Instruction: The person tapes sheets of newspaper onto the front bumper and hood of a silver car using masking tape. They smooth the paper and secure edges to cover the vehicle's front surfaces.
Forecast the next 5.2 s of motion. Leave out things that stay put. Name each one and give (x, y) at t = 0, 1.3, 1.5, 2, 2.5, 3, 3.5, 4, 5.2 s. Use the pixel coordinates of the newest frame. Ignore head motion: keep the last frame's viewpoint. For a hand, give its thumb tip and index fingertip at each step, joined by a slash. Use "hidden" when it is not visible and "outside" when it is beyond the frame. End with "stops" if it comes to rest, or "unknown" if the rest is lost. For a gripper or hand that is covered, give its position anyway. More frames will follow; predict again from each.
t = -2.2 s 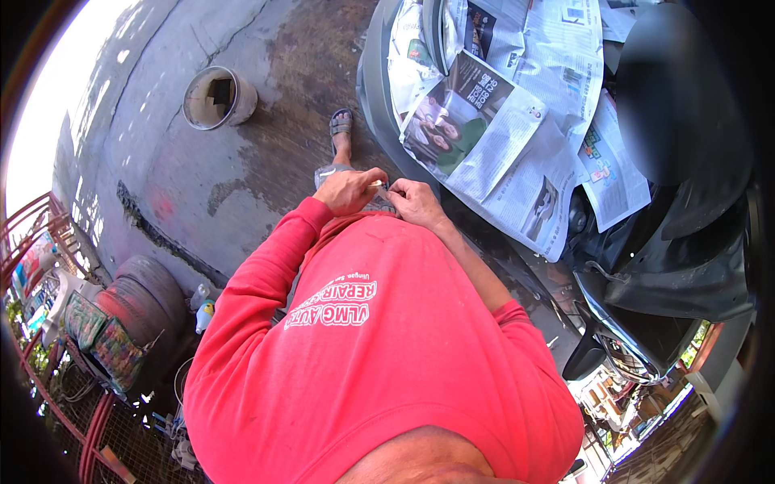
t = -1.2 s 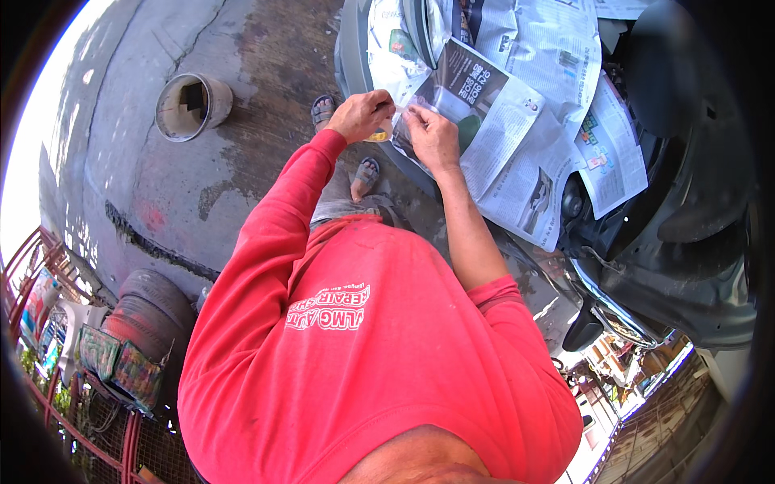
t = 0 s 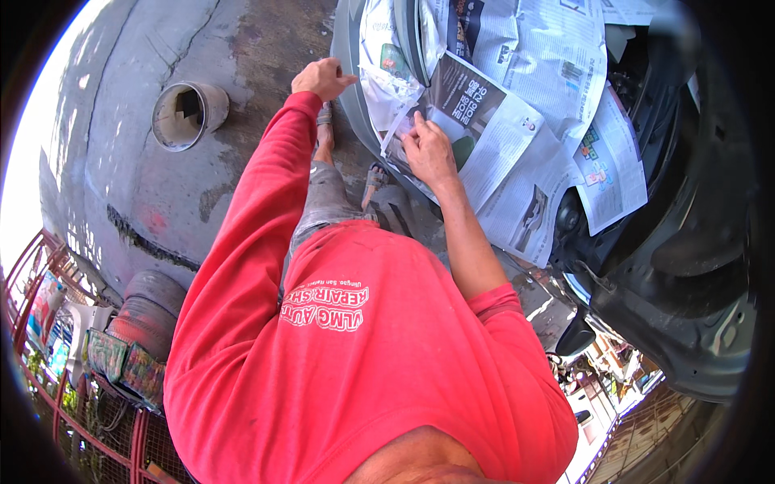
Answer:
roll of masking tape: hidden (367, 247) (361, 236) (368, 240) (376, 231) (378, 219) (386, 229) (380, 245) (381, 149)
left hand: (352, 81)/(336, 74) (372, 251)/(361, 237) (369, 245)/(356, 228) (378, 250)/(368, 234) (387, 243)/(383, 236) (390, 231)/(387, 224) (394, 242)/(392, 235) (383, 257)/(385, 245) (387, 147)/(383, 149)
right hand: (406, 137)/(415, 115) (425, 176)/(405, 152) (426, 175)/(406, 149) (427, 172)/(408, 147) (429, 169)/(409, 144) (419, 163)/(404, 139) (407, 228)/(408, 211) (400, 239)/(403, 229) (411, 92)/(428, 81)

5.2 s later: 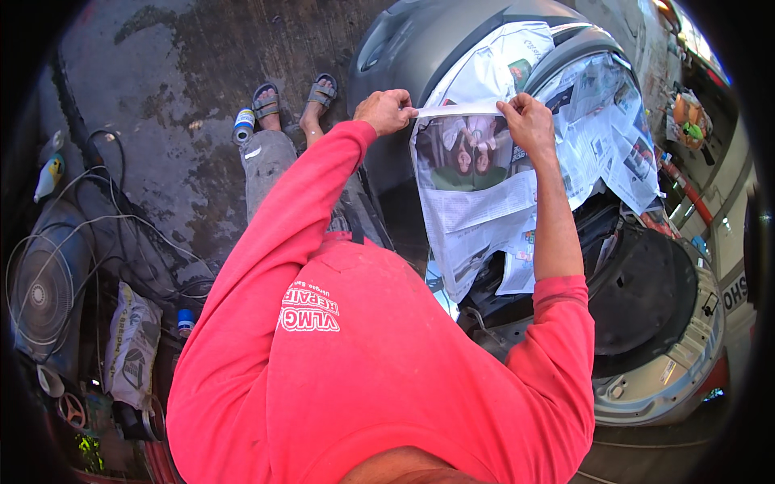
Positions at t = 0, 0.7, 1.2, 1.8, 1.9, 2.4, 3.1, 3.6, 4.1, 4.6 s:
roll of masking tape: (404, 110) hidden hidden (253, 145) (241, 143) (286, 78) (334, 67) (378, 61) (370, 24) (411, 27)
long strip of masking tape: (458, 110) (500, 113) (500, 113) (500, 113) (500, 113) hidden hidden hidden hidden hidden
left hand: (415, 114)/(404, 112) (419, 113)/(416, 111) (416, 116)/(415, 115) (253, 144)/(248, 143) (241, 144)/(237, 143) (284, 88)/(286, 72) (434, 98)/(447, 102) (373, 55)/(387, 70) (361, 15)/(382, 26) (393, 27)/(396, 29)
right hand: (499, 104)/(511, 110) (429, 112)/(455, 76) (431, 110)/(454, 77) (424, 110)/(460, 80) (431, 114)/(470, 87) (448, 90)/(491, 78) (435, 104)/(421, 102) (363, 71)/(360, 71) (400, 140)/(402, 134) (496, 274)/(488, 267)

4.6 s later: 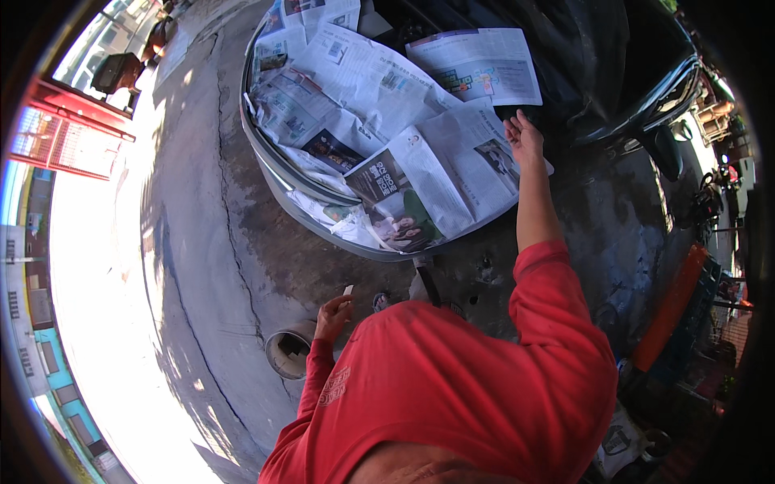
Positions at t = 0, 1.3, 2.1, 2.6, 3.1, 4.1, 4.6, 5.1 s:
roll of masking tape: (346, 294) (322, 235) (307, 307) hidden hidden hidden hidden outside
folded stack of newspaper: (478, 68) (344, 203) (343, 389) (397, 418) (400, 423) (408, 453) (429, 442) outside
left hand: (350, 307)/(352, 298) (293, 217)/(314, 208) (301, 311)/(312, 308) (348, 416)/(353, 404) (324, 429)/(341, 422) (394, 462)/(404, 458) (401, 455)/(405, 452) outside
right hand: (518, 110)/(516, 114) (381, 251)/(376, 231) (362, 409)/(361, 397) (429, 441)/(430, 428) (468, 461)/(482, 421) (388, 472)/(402, 466) (435, 457)/(451, 443) (459, 453)/(502, 423)

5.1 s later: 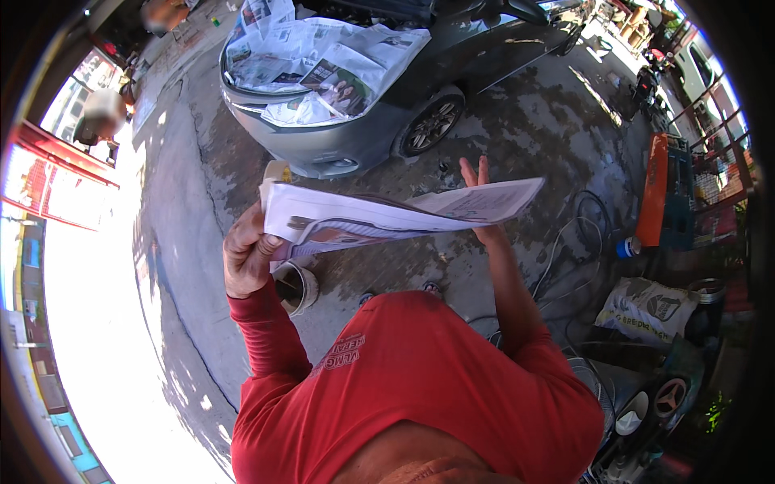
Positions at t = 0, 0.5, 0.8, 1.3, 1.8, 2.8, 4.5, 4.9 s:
roll of masking tape: (276, 177) (248, 233) (244, 267) hidden hidden hidden (286, 54) (396, 63)
folded stack of newspaper: (387, 214) (341, 241) (348, 245) (359, 186) (352, 185) (319, 203) (274, 57) (274, 57)
large newspaper sheet with blue ad: hidden hidden hidden hidden hidden (363, 157) (421, 120) (357, 166)
left hand: (277, 236)/(281, 224) (257, 245)/(260, 241) (270, 252)/(265, 251) (370, 228)/(373, 221) (364, 213)/(364, 211) (296, 220)/(303, 215) (305, 58)/(297, 43) (382, 117)/(408, 74)
right hand: (443, 209)/(469, 164) (406, 250)/(401, 234) (400, 257)/(399, 250) (369, 265)/(366, 225) (366, 238)/(374, 193) (404, 165)/(397, 166) (484, 110)/(498, 161) (343, 213)/(357, 235)

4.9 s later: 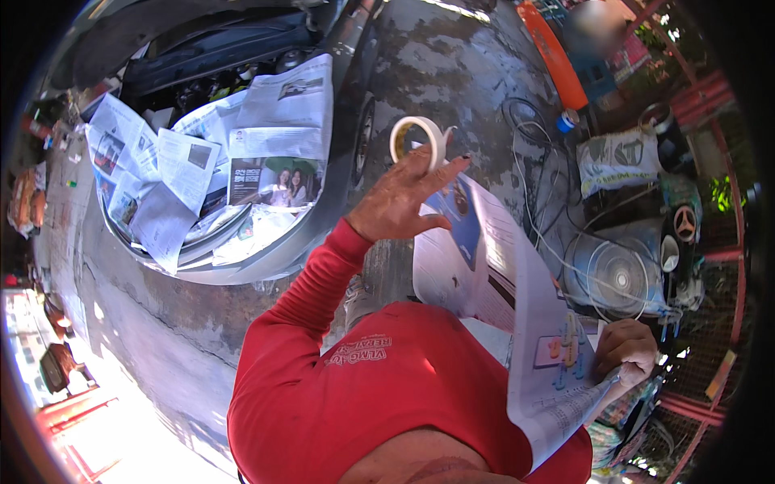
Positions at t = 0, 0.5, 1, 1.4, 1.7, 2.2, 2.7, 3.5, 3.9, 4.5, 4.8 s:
roll of masking tape: (417, 144) (509, 253) (581, 213) (594, 162) (580, 121) (599, 131) (614, 165) (514, 181) (511, 213) (468, 216) (471, 228)
large newspaper sheet with blue ad: (515, 309) (566, 295) (608, 244) (612, 196) (628, 159) (613, 150) (593, 173) (558, 93) (534, 46) (498, 13) outside
left hand: (443, 220)/(462, 162) (502, 286)/(503, 280) (574, 234)/(569, 230) (592, 178)/(583, 178) (579, 139)/(574, 141) (603, 156)/(607, 147) (621, 184)/(625, 177) (533, 176)/(523, 175) (519, 197)/(511, 202) (477, 197)/(468, 204) (475, 208)/(467, 215)
right hand: (624, 375)/(603, 367) (614, 321)/(611, 316) (618, 263)/(649, 258) (642, 207)/(639, 206) (667, 155)/(662, 152) (625, 137)/(623, 128) (596, 150)/(592, 142) (579, 27)/(576, 25) outside outside outside

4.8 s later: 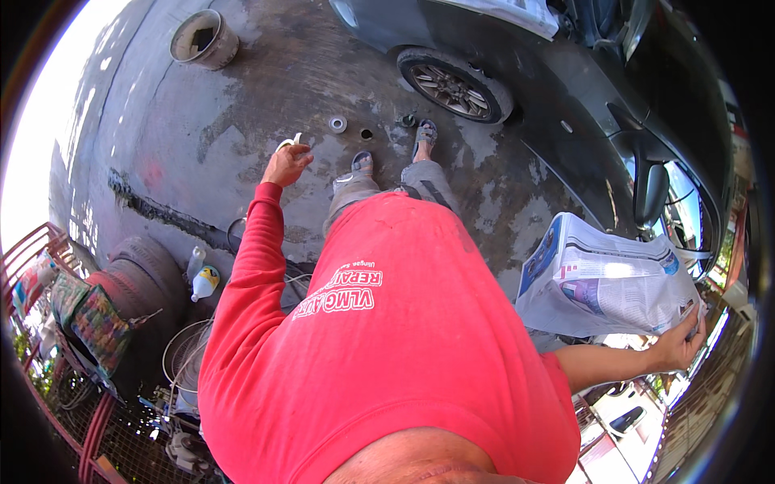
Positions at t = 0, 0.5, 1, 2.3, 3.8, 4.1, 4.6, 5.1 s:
roll of masking tape: (288, 145) (309, 185) (286, 184) (535, 194) (236, 291) (267, 303) (299, 291) (431, 275)
large newspaper sheet with blue ad: (605, 284) (624, 246) (621, 229) (530, 254) (414, 251) (432, 253) (476, 353) (492, 351)
left hand: (311, 158)/(308, 149) (328, 195)/(324, 186) (308, 192)/(303, 183) (517, 236)/(532, 229) (245, 294)/(245, 290) (277, 310)/(276, 305) (318, 301)/(255, 298) (420, 295)/(426, 264)
right hand: (699, 307)/(698, 311) (712, 258)/(715, 261) (714, 241)/(718, 241) (526, 291)/(533, 277) (554, 167)/(549, 163) (585, 160)/(581, 154) (492, 303)/(501, 283) (463, 322)/(460, 311)

